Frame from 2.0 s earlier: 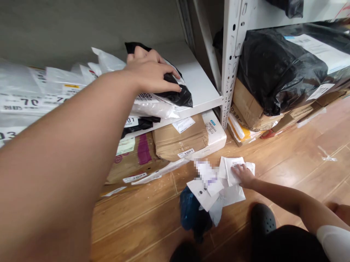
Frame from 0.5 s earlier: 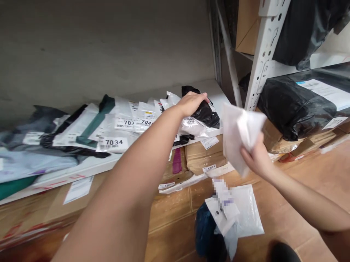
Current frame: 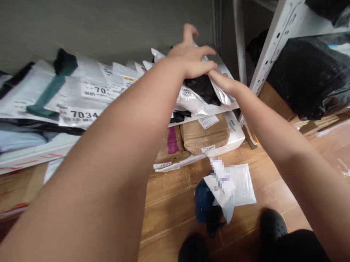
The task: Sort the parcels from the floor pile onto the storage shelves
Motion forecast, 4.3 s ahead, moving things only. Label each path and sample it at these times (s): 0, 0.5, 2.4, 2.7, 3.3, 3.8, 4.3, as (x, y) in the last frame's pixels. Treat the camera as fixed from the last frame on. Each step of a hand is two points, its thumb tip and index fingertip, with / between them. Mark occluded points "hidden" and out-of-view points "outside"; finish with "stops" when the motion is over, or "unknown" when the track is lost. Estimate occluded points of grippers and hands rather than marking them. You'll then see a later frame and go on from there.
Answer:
small white mailer: (231, 102) (219, 91) (217, 104) (217, 105) (199, 66) (198, 56) (198, 56)
glossy white poly mailer: (242, 184) (242, 182) (225, 71) (220, 61) (228, 78) (235, 68) (242, 67)
left hand: (217, 63)/(214, 54) (219, 82)/(212, 72) (219, 93)/(224, 79) (222, 104)/(225, 80) (224, 113)/(220, 91) (229, 102)/(218, 75) (223, 101)/(212, 76)

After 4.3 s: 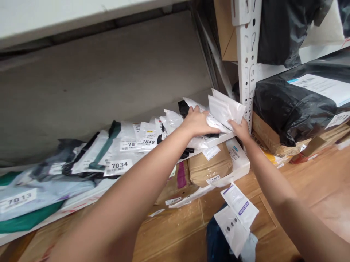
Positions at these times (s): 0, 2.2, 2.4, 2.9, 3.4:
small white mailer: (195, 106) (215, 126) (215, 125) (214, 127) (217, 127)
glossy white poly mailer: (225, 109) (228, 124) (229, 122) (227, 123) (230, 124)
white mailer with purple stripe: (240, 205) hidden (252, 216) (240, 172) (223, 111)
left hand: (220, 134)/(209, 115) (226, 118)/(221, 112) (226, 118)/(222, 112) (223, 121)/(222, 114) (227, 122)/(225, 109)

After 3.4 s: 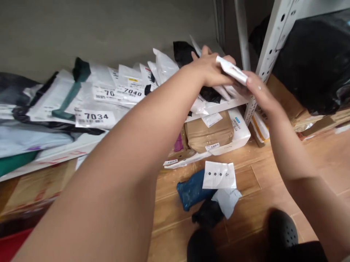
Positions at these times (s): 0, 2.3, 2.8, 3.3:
glossy white poly mailer: (237, 90) hidden (229, 85) (232, 91)
white mailer with purple stripe: (232, 71) hidden (236, 83) (238, 89)
white mailer with round black icons: (219, 175) (206, 70) (243, 74) (238, 73)
right hand: (240, 87)/(235, 79) (199, 71)/(208, 67) (234, 81)/(231, 75) (222, 219)/(208, 198)

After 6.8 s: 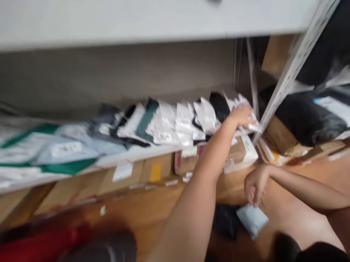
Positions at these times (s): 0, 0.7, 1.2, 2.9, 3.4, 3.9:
small black plastic parcel: (225, 221) (241, 213) (256, 197) (255, 253) (255, 254) (245, 242)
small pale blue-grey mailer: (253, 219) (253, 219) (253, 219) (235, 254) (239, 256) (241, 247)
right hand: (255, 217)/(253, 210) (242, 209)/(237, 212) (264, 201)/(260, 193) outside outside outside/(234, 254)

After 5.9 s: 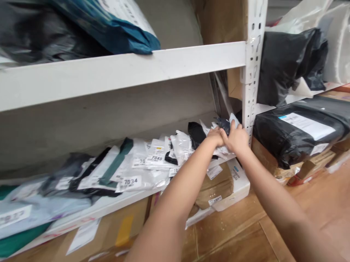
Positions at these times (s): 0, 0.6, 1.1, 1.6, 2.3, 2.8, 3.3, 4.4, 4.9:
small black plastic parcel: (223, 124) (221, 131) (229, 138) (226, 135) (226, 139) (226, 139) (226, 139) hidden (240, 130)
small pale blue-grey mailer: (234, 119) (225, 127) (229, 128) (225, 128) (227, 136) (227, 136) (227, 136) hidden hidden
white mailers labelled 7040: (156, 154) (156, 154) (156, 156) (156, 158) (162, 149) (163, 148) (156, 151) (89, 178) (89, 178)
white mailer labelled 7034: (134, 180) (134, 180) (134, 180) (142, 176) (153, 172) (150, 173) (151, 171) (146, 172) (142, 170)
left hand: (231, 142)/(227, 134) (226, 141)/(221, 129) unknown
right hand: (222, 130)/(233, 123) (223, 133)/(228, 130) (222, 132)/(230, 128) (220, 131)/(234, 124) (170, 156)/(165, 136) (172, 152)/(171, 142) (172, 147)/(171, 140) unknown

